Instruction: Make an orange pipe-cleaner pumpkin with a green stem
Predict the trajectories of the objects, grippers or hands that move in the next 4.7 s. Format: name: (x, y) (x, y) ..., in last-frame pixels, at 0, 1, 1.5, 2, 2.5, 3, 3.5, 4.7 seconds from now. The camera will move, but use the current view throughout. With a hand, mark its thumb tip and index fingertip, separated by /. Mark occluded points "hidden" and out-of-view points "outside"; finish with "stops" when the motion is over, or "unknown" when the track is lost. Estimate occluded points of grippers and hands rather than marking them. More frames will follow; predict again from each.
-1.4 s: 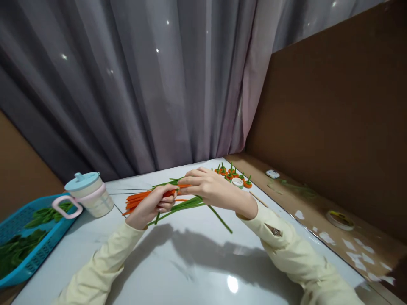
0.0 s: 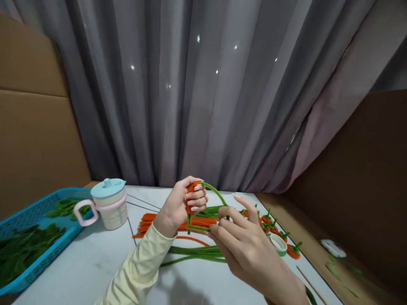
orange pipe-cleaner coil on green stem: (193, 191) (196, 194) (195, 195) (207, 201) (201, 203) (218, 203) (219, 197) (218, 193)
left hand: (201, 181)/(192, 190) (201, 181)/(190, 193) (199, 182)/(189, 193) (204, 181)/(203, 192) (196, 184)/(193, 197) (221, 193)/(218, 202) (222, 190)/(221, 196) (218, 182)/(220, 195)
right hand: (219, 228)/(217, 243) (215, 236)/(213, 250) (217, 236)/(212, 249) (235, 224)/(227, 238) (217, 226)/(213, 236) (253, 219)/(239, 227) (247, 216)/(243, 228) (237, 207)/(232, 218)

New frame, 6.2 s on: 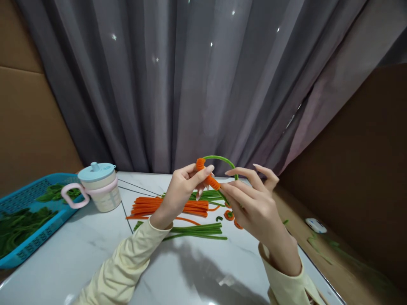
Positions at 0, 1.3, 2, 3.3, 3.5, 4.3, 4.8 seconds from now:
orange pipe-cleaner coil on green stem: (206, 174) (207, 172) (206, 171) (208, 174) (208, 174) (214, 185) (210, 187)
left hand: (212, 166)/(211, 176) (209, 167)/(212, 174) (210, 166)/(211, 173) (211, 168)/(212, 180) (210, 167)/(212, 179) (219, 177)/(210, 193) (216, 175)/(203, 195)
right hand: (229, 186)/(221, 194) (233, 188)/(223, 191) (227, 188)/(219, 191) (238, 188)/(221, 196) (231, 187)/(218, 192) (230, 185)/(219, 190) (238, 192)/(235, 197)

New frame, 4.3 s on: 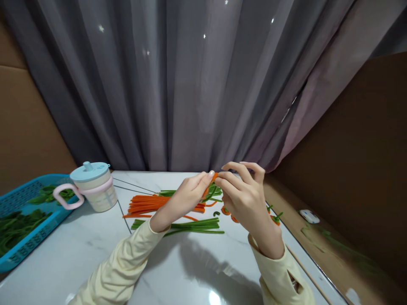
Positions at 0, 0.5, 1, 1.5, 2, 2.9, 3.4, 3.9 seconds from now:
orange pipe-cleaner coil on green stem: (211, 180) (206, 183) (211, 185) (208, 212) (209, 281) (206, 287) (201, 288) (203, 282)
left hand: (215, 173)/(206, 189) (212, 170)/(200, 191) (221, 189)/(215, 192) (213, 215)/(209, 222) (204, 294)/(204, 293) outside/(203, 300) outside/(203, 302) (200, 303)/(200, 293)
right hand: (227, 180)/(216, 185) (235, 186)/(231, 192) (224, 190)/(223, 203) (224, 217)/(224, 228) (212, 269)/(204, 269) (210, 274)/(206, 276) (210, 275)/(203, 274) (209, 276)/(201, 273)

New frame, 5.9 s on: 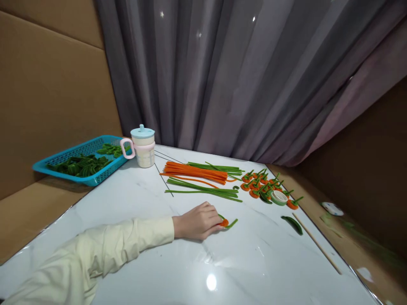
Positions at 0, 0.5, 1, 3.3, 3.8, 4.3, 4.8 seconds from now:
orange pipe-cleaner coil on green stem: (224, 223) (223, 223) (225, 220) (224, 209) (221, 206) (222, 208) (225, 219)
left hand: (223, 229)/(219, 228) (223, 229)/(218, 227) (229, 220)/(226, 225) (229, 208)/(215, 214) (229, 205)/(217, 209) (230, 206)/(215, 213) (234, 217)/(220, 225)

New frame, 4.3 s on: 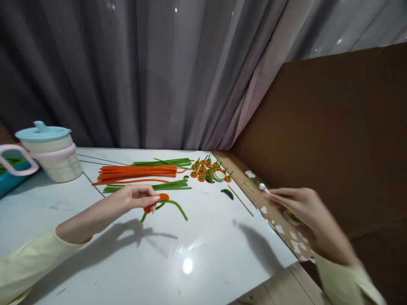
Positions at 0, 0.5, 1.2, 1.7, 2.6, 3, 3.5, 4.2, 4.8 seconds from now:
orange pipe-cleaner coil on green stem: (158, 201) (161, 210) (163, 210) (158, 209) (163, 212) (163, 208) (163, 206) (159, 221) (159, 218)
left hand: (164, 196)/(152, 207) (168, 206)/(158, 218) (166, 202)/(160, 217) (169, 205)/(168, 207) (165, 213)/(175, 212) (155, 210)/(171, 204) (164, 208)/(169, 194) (168, 208)/(165, 214) (165, 210)/(156, 215)

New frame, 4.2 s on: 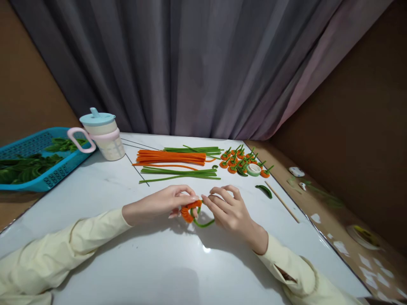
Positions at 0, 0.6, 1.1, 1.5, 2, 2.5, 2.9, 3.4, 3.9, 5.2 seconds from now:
orange pipe-cleaner coil on green stem: (191, 209) (191, 207) (190, 209) (195, 195) (190, 182) (194, 179) (188, 177) (192, 179) (190, 187) (183, 181)
left hand: (201, 199)/(196, 204) (197, 200)/(188, 203) (199, 193)/(194, 207) (199, 201)/(202, 192) (186, 185)/(194, 171) (183, 185)/(194, 180) (185, 181)/(192, 174) (195, 182)/(193, 174) (196, 185)/(199, 187) (190, 173)/(190, 185)
right hand: (213, 202)/(202, 199) (222, 199)/(211, 201) (218, 205)/(208, 206) (216, 198)/(208, 197) (199, 186)/(194, 185) (203, 185)/(193, 179) (202, 182)/(191, 176) (200, 182)/(192, 175) (202, 189)/(198, 193) (194, 173)/(177, 205)

